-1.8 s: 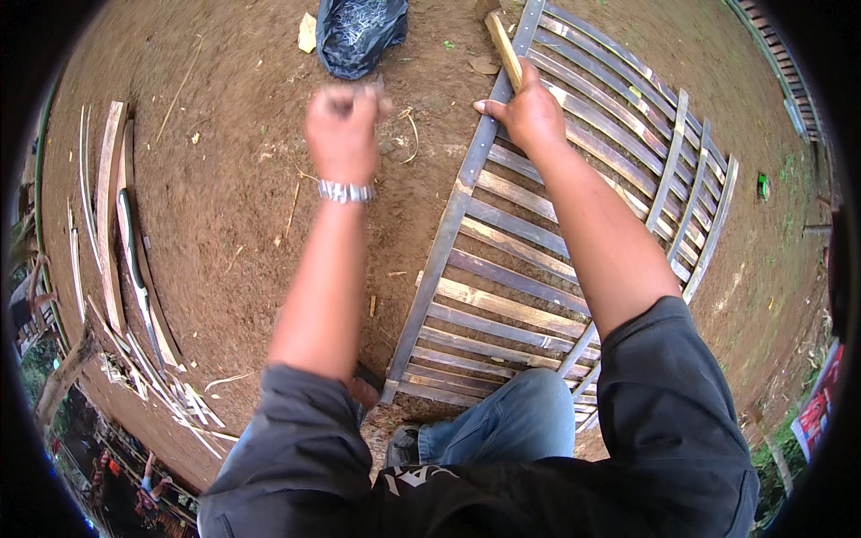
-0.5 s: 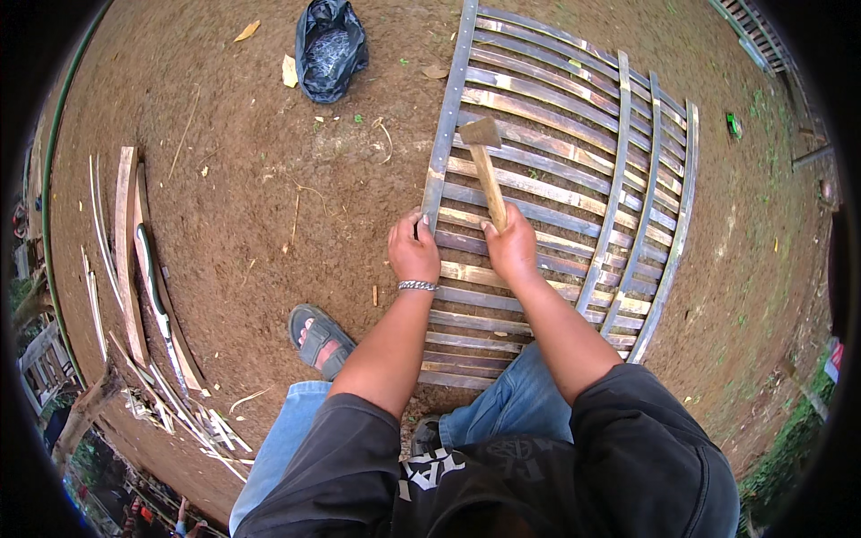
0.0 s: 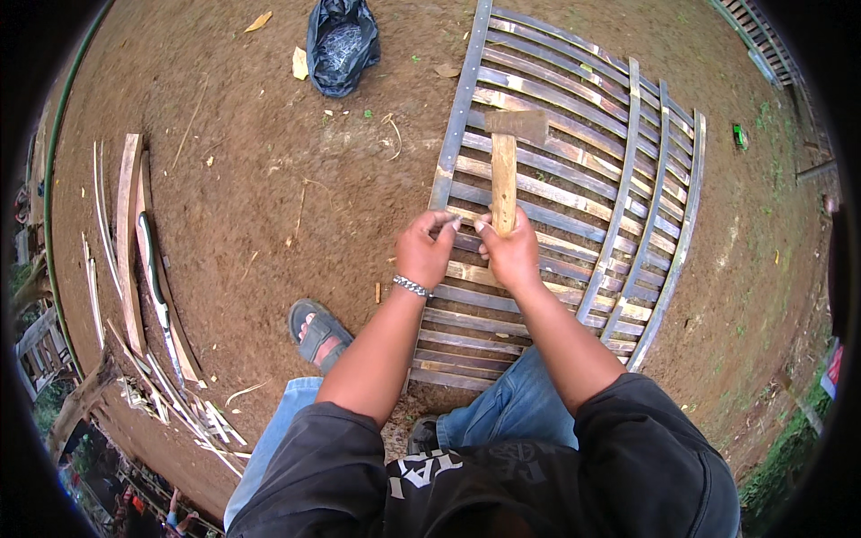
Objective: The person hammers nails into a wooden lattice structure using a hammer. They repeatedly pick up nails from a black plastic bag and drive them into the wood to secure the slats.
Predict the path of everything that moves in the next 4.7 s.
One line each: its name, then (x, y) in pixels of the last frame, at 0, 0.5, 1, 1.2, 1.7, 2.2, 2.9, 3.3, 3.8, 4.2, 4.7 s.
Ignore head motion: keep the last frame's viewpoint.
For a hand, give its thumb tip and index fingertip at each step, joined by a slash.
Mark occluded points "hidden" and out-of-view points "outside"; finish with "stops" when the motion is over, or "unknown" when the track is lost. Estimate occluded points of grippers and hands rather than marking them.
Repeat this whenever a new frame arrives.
wooden-handled hatchet hammer: (504, 161) (512, 188) (525, 184) (518, 197) (506, 199) (498, 239) (498, 217) (489, 207) (489, 200) (499, 207) (488, 206)
left hand: (452, 223)/(447, 219) (464, 242)/(467, 237) (437, 198)/(433, 195) (440, 197)/(436, 193) (442, 197)/(437, 193) (444, 195)/(440, 190) (448, 194)/(444, 188) (449, 194)/(445, 188) (448, 194)/(445, 189) (448, 196)/(446, 191) (440, 199)/(431, 185)
right hand: (477, 225)/(489, 216) (473, 238)/(485, 224) (488, 243)/(502, 226) (488, 261)/(501, 244) (499, 262)/(511, 251) (504, 294)/(512, 278) (517, 278)/(521, 248) (513, 265)/(514, 233) (512, 257)/(512, 224) (514, 262)/(513, 231) (521, 260)/(516, 227)

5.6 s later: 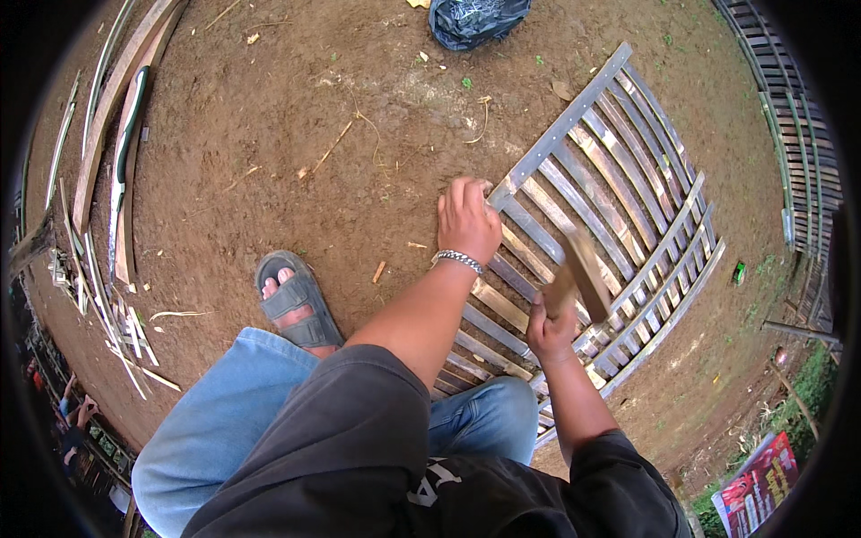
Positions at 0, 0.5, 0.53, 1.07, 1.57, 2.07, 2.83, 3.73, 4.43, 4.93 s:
wooden-handled hatchet hammer: (574, 276) (561, 222) (556, 222) (565, 212) (548, 209) (549, 210) (604, 230) (538, 225) (615, 203) (599, 216)
left hand: (484, 209)/(483, 186) (503, 210)/(502, 196) (502, 209)/(501, 196) (493, 202)/(493, 188) (478, 205)/(476, 184) (478, 207)/(478, 185) (478, 207)/(478, 183) (475, 207)/(476, 184) (451, 212)/(452, 194) (463, 235)/(457, 217)
right hand: (530, 298)/(545, 275) (542, 292)/(553, 272) (539, 294)/(551, 273) (554, 278)/(558, 260) (563, 277)/(560, 261) (560, 280)/(557, 264) (563, 286)/(577, 262) (546, 287)/(556, 262) (569, 230)/(572, 232) (550, 258)/(555, 251)

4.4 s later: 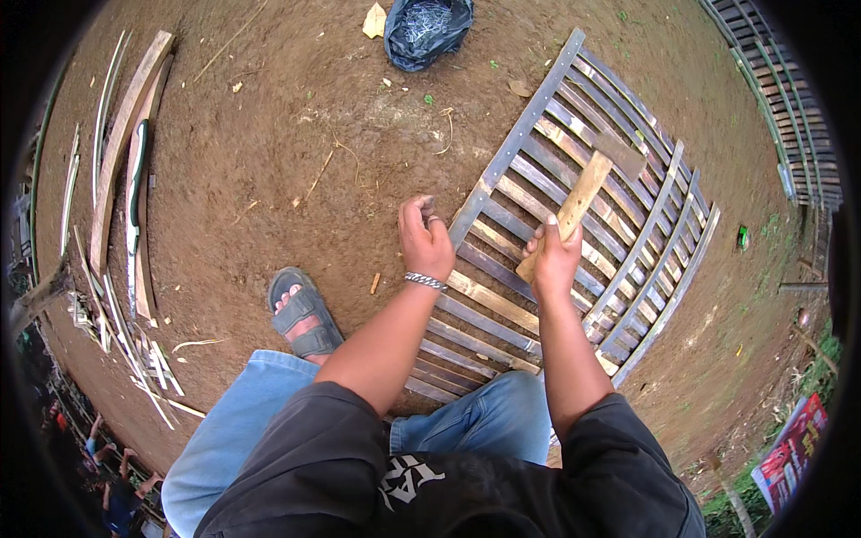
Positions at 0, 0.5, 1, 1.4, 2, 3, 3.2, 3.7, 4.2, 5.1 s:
wooden-handled hatchet hammer: (589, 184) (576, 200) (566, 147) (521, 84) (523, 84) (520, 85) (523, 86) (518, 86) (515, 86) (508, 101)
left hand: (433, 217)/(432, 201) (449, 239)/(442, 222) (443, 239)/(440, 224) (371, 167)/(371, 154) (418, 31)/(416, 23) (406, 33)/(401, 28) (407, 32)/(402, 28) (412, 98)/(407, 101) (451, 228)/(448, 223) (444, 223)/(437, 219)
right hand: (549, 217)/(553, 220) (534, 248)/(539, 241) (522, 196)/(530, 186) (493, 118)/(500, 118) (492, 123)/(500, 123) (491, 123)/(499, 121) (492, 122)/(501, 119) (487, 122)/(497, 118) (487, 123)/(497, 117) (476, 163)/(492, 152)

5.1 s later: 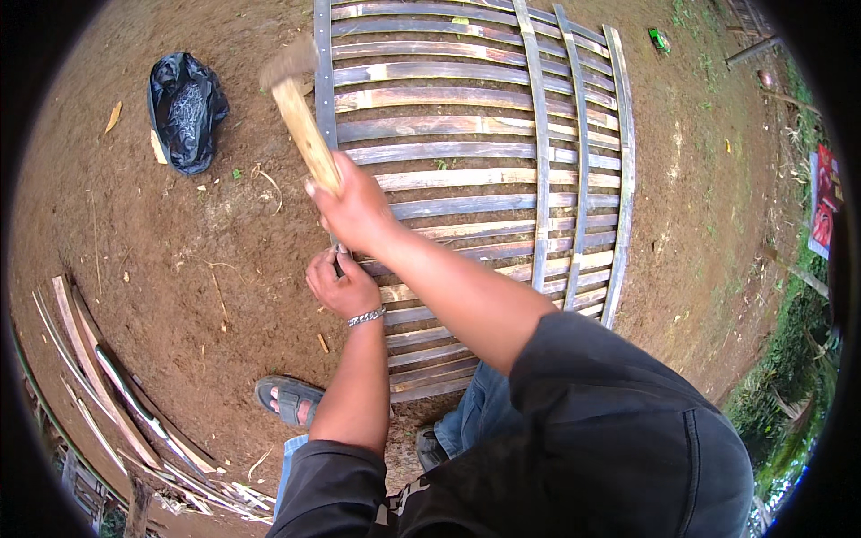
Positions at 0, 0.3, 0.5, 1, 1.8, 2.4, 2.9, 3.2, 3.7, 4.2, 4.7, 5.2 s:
wooden-handled hatchet hammer: (299, 110) (382, 236) (426, 248) (403, 241) (397, 241) (405, 234) (415, 225) (410, 219) (451, 237) (424, 231) (415, 229) (434, 232)
left hand: (342, 250)/(335, 251) (344, 249)/(338, 250) (349, 247)/(343, 247) (354, 244)/(349, 246) (359, 247)/(352, 247) (357, 245)/(350, 244) (352, 253)/(330, 238) (352, 253)/(326, 242) (353, 251)/(328, 242) stops
right hand: (314, 188)/(325, 163) (422, 300)/(423, 269) (459, 302)/(460, 272) (453, 281)/(440, 253) (453, 276)/(435, 251) (460, 274)/(440, 244) (456, 276)/(442, 246) (454, 267)/(440, 236) (458, 275)/(444, 247) (461, 268)/(444, 244) stops

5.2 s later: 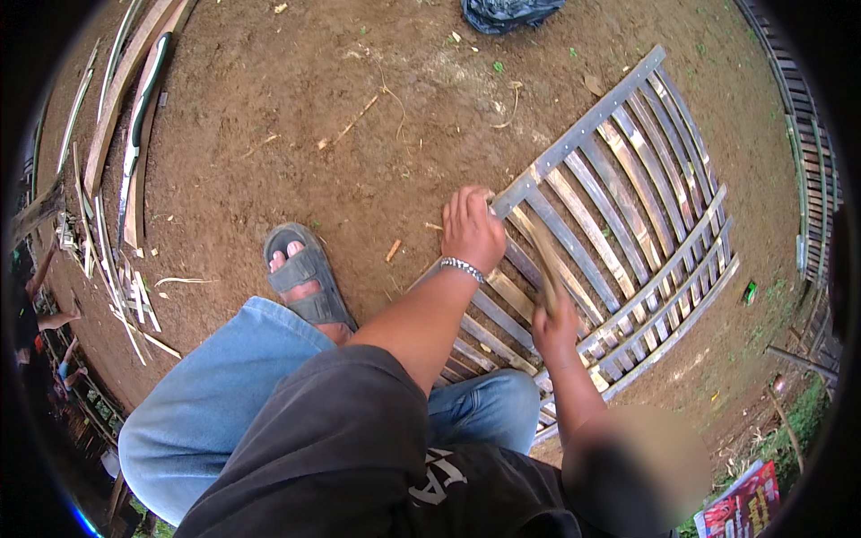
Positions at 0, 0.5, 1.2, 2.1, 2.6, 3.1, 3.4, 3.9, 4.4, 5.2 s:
wooden-handled hatchet hammer: (548, 261) (565, 275) (534, 250) (572, 270) (552, 248) (563, 227) (590, 212) (630, 307) (618, 338) (638, 316)
left hand: (490, 215)/(486, 193) (491, 214)/(487, 194) (489, 218)/(485, 195) (489, 217)/(487, 196) (486, 217)/(483, 195) (487, 220)/(485, 199) (486, 217)/(484, 198) (495, 203)/(490, 182) (499, 198)/(487, 186) (472, 215)/(463, 201)
right hand: (544, 302)/(551, 279) (551, 300)/(558, 272) (556, 304)/(559, 280) (581, 285)/(584, 267) (586, 276)/(587, 262) (586, 270)/(589, 255) (581, 276)/(588, 268) (575, 317)/(580, 317) (569, 349)/(573, 349) (597, 319)/(598, 322)

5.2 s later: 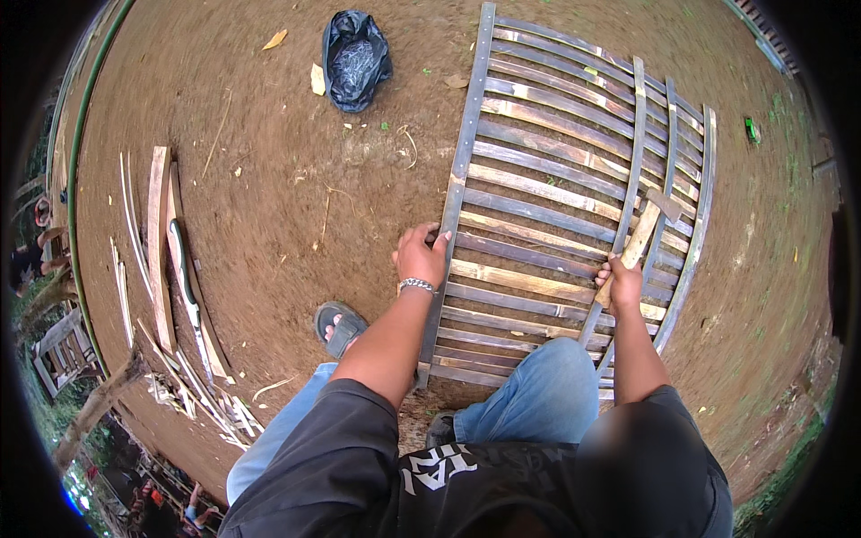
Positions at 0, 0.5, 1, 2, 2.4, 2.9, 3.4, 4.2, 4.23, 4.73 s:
wooden-handled hatchet hammer: (646, 227) (646, 219) (647, 229) (646, 222) (641, 217) (675, 308) (610, 442) (614, 352) (611, 349) (561, 352)
left hand: (444, 236)/(433, 229) (446, 233)/(434, 232) (364, 86)/(357, 81) (341, 65)/(330, 58) (417, 252)/(417, 250) (402, 339)/(400, 329) (428, 291)/(426, 282) (435, 246)/(432, 242) (437, 241)/(434, 239) (445, 232)/(440, 226)
right hand: (610, 254)/(614, 257) (610, 248)/(613, 252) (612, 257)/(616, 260) (612, 251)/(616, 253) (606, 243)/(608, 243) (631, 339)/(637, 336) (575, 457)/(581, 460) (581, 409)/(593, 400) (577, 408)/(589, 399) (521, 413)/(531, 403)

